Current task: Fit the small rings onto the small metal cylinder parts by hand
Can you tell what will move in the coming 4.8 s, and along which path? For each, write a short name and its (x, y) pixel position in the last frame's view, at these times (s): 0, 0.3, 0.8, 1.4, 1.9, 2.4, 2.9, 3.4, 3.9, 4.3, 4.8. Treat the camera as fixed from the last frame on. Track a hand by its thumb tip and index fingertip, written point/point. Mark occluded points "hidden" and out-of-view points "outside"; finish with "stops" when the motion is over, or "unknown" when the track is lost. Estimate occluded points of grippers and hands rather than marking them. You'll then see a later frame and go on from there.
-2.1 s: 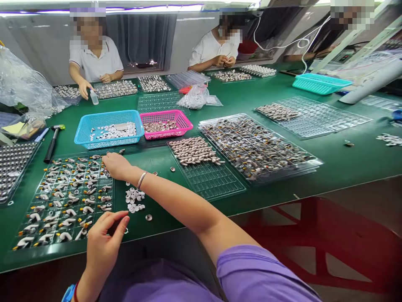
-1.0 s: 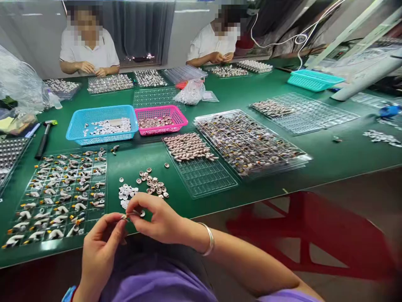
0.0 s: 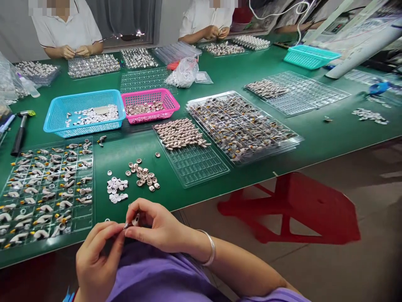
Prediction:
white earbud body with yellow tab: (134, 222) (136, 223) (140, 227) (144, 228) (145, 226) (156, 212) (156, 212) (152, 216) (146, 225) (148, 230) (146, 221)
small white round cap: hidden hidden hidden hidden hidden hidden hidden (117, 198) (129, 208) (131, 220) (132, 225)
left hand: (121, 234)/(124, 229) (122, 234)/(124, 231) (127, 232)/(131, 229) (130, 232)/(134, 240) (126, 229)/(129, 238) (121, 209)/(125, 206) (122, 195)/(122, 196) (118, 196)/(120, 196) (127, 213)/(130, 209) (135, 226)/(132, 218) (134, 231)/(134, 223)
right hand: (125, 237)/(130, 223) (134, 230)/(135, 232) (138, 225)/(138, 234) (142, 228)/(141, 235) (143, 228)/(146, 231) (151, 213)/(155, 216) (152, 213)/(156, 215) (147, 217)/(151, 219) (140, 230)/(144, 233) (143, 232)/(146, 235) (138, 224)/(144, 229)

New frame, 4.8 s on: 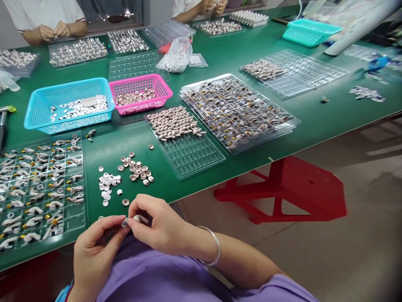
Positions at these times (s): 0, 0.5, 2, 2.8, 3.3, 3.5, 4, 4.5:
white earbud body with yellow tab: (138, 219) (138, 220) (143, 219) (146, 212) (144, 218) (144, 217) (144, 218) (141, 216)
small white round cap: (124, 223) (125, 225) (130, 222) (131, 216) (132, 221) (132, 221) (131, 224) (131, 225)
left hand: (126, 229)/(126, 222) (125, 229)/(125, 222) (129, 226)/(121, 211) (130, 220)/(131, 213) (133, 224)/(134, 220) (134, 223)/(134, 220) (131, 226)/(134, 223) (128, 227)/(133, 222)
right hand: (130, 223)/(136, 227) (129, 223)/(136, 227) (140, 223)/(141, 224) (141, 216)/(145, 217) (139, 223)/(141, 225) (139, 222)/(142, 225) (139, 224)/(140, 227) (128, 230)/(133, 222)

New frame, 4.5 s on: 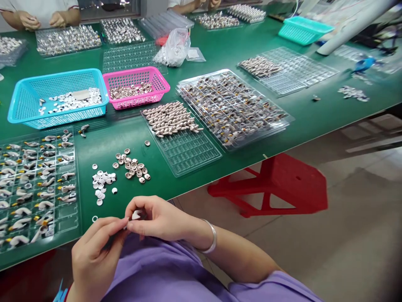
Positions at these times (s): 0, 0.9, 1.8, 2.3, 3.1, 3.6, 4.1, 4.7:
white earbud body with yellow tab: (136, 216) (137, 219) (137, 219) (135, 217) (135, 222) (138, 224) (132, 231) (132, 232)
small white round cap: (126, 226) hidden hidden hidden (127, 229) (129, 231) (126, 231) (126, 234)
left hand: (123, 227)/(127, 223) (122, 226)/(124, 223) (123, 228)/(125, 224) (119, 232)/(125, 229) (131, 232)/(128, 225) (127, 232)/(131, 232) (131, 235)/(128, 228) (132, 236)/(130, 228)
right hand: (122, 232)/(128, 223) (132, 224)/(131, 227) (131, 225)/(134, 228) (123, 234)/(130, 223) (127, 232)/(128, 227) (127, 236)/(132, 231) (128, 233)/(128, 233) (126, 234)/(127, 234)

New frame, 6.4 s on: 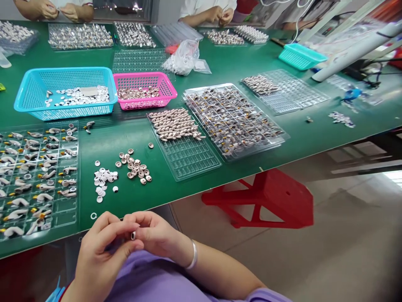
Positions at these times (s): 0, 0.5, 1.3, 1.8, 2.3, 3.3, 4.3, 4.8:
white earbud body with yellow tab: (131, 236) (133, 227) (129, 229) (132, 225) (130, 228) (130, 233) stops
small white round cap: (133, 236) (126, 225) (128, 219) (129, 226) (131, 223) (130, 232) (128, 235) (129, 235)
left hand: (138, 236)/(140, 227) (123, 227)/(130, 220) (120, 229)/(122, 226) (124, 234)/(122, 232) (127, 231)/(123, 235) (129, 239)/(133, 226) (126, 243)/(127, 233) (126, 243)/(127, 233)
right hand: (138, 235)/(133, 234) (136, 228)/(126, 227) (132, 243)/(126, 224) (131, 239)/(133, 222) (128, 248)/(132, 225) (127, 248)/(129, 240) (133, 238)/(126, 236) (136, 238)/(127, 236)

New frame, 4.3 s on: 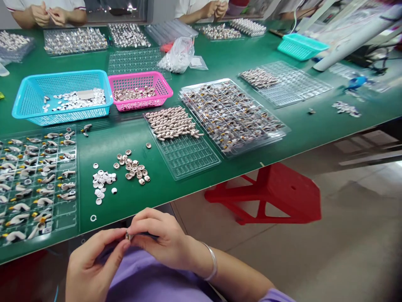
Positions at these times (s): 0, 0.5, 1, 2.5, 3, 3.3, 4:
white earbud body with yellow tab: (129, 237) (130, 237) (132, 240) (133, 243) (132, 245) stops
small white round cap: (127, 237) (128, 237) (129, 241) (131, 245) (130, 247) stops
left hand: (126, 245)/(127, 235) (126, 244)/(126, 235) (127, 249)/(130, 240) (128, 253)/(132, 247) (126, 255)/(131, 245) (126, 254)/(131, 244) (125, 259)/(132, 249)
right hand: (132, 239)/(125, 238) (134, 239)/(125, 238) (139, 241)/(129, 242) (144, 242)/(131, 245) (140, 251)/(131, 245) (140, 248)/(131, 243) (140, 247)/(131, 248)

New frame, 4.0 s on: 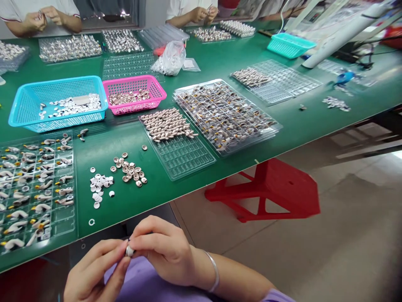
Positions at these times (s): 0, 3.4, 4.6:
white earbud body with yellow tab: (131, 250) (129, 233) (128, 235)
small white round cap: (129, 252) (127, 234) (127, 235)
left hand: (124, 262)/(130, 252) (126, 247)/(130, 232) (120, 244)/(127, 241)
right hand: (137, 249)/(128, 251) (133, 238)/(124, 234) (135, 237)/(123, 236)

